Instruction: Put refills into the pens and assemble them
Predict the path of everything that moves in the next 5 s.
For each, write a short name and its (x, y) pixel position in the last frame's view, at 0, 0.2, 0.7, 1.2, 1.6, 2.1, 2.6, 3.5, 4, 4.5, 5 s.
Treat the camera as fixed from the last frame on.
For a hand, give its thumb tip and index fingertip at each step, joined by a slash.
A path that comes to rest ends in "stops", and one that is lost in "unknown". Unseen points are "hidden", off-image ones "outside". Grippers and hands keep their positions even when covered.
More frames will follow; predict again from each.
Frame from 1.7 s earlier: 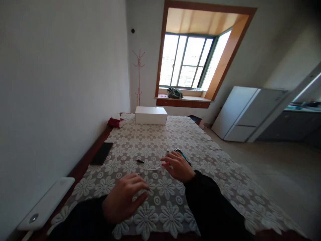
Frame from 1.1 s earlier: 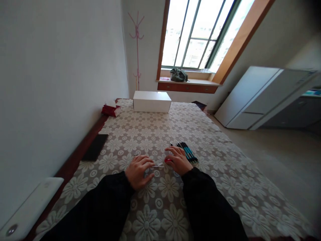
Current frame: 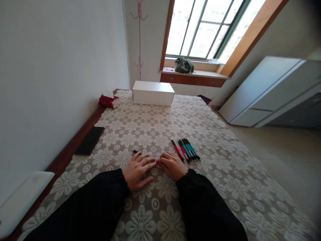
red pen barrel: (159, 162) (159, 162) (167, 158) (167, 157) (166, 160) (163, 157) (158, 163) (154, 165) (154, 163) hidden hidden
thin white pen refill: (156, 166) (156, 166) (156, 165) (155, 167) (154, 168) (151, 157) (150, 163) (150, 164) (147, 163) (151, 163) (150, 162)
left hand: (153, 180)/(158, 165) (153, 178)/(157, 163) (147, 168)/(151, 161) (147, 167)/(148, 167) (147, 167)/(148, 168) (143, 158)/(143, 159) (147, 163)/(149, 162) (149, 165)/(149, 162) (127, 172)/(129, 168) (141, 162)/(141, 163) (141, 161)/(141, 161)
right hand: (157, 163)/(157, 165) (158, 162)/(157, 163) (171, 153)/(169, 151) (170, 151)/(172, 143) (166, 154)/(167, 147) (162, 158)/(158, 157) (156, 165)/(152, 160) (153, 167)/(148, 166) (155, 165)/(151, 165) stops

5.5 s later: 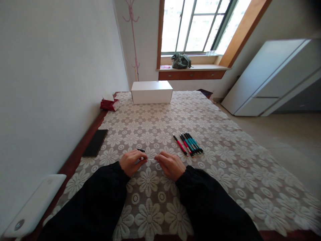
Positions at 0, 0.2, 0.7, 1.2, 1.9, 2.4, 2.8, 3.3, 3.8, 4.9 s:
black pen grip tip: (141, 150) (141, 150) (141, 151) (144, 155) (146, 157) (145, 157) (148, 159) stops
left hand: (147, 161)/(146, 160) (148, 162)/(148, 161) (140, 154)/(142, 149) (143, 155)/(144, 155) (145, 158)/(147, 158) (145, 159)/(147, 158) (146, 160)/(148, 159) (148, 164)/(150, 162) (149, 165)/(150, 160) (146, 159)/(144, 163)

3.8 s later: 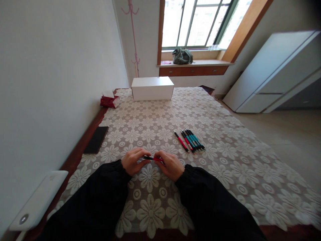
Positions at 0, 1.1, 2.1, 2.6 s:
left hand: (150, 162)/(151, 157) (147, 156)/(145, 160) (148, 158)/(148, 156) (148, 159)/(149, 159)

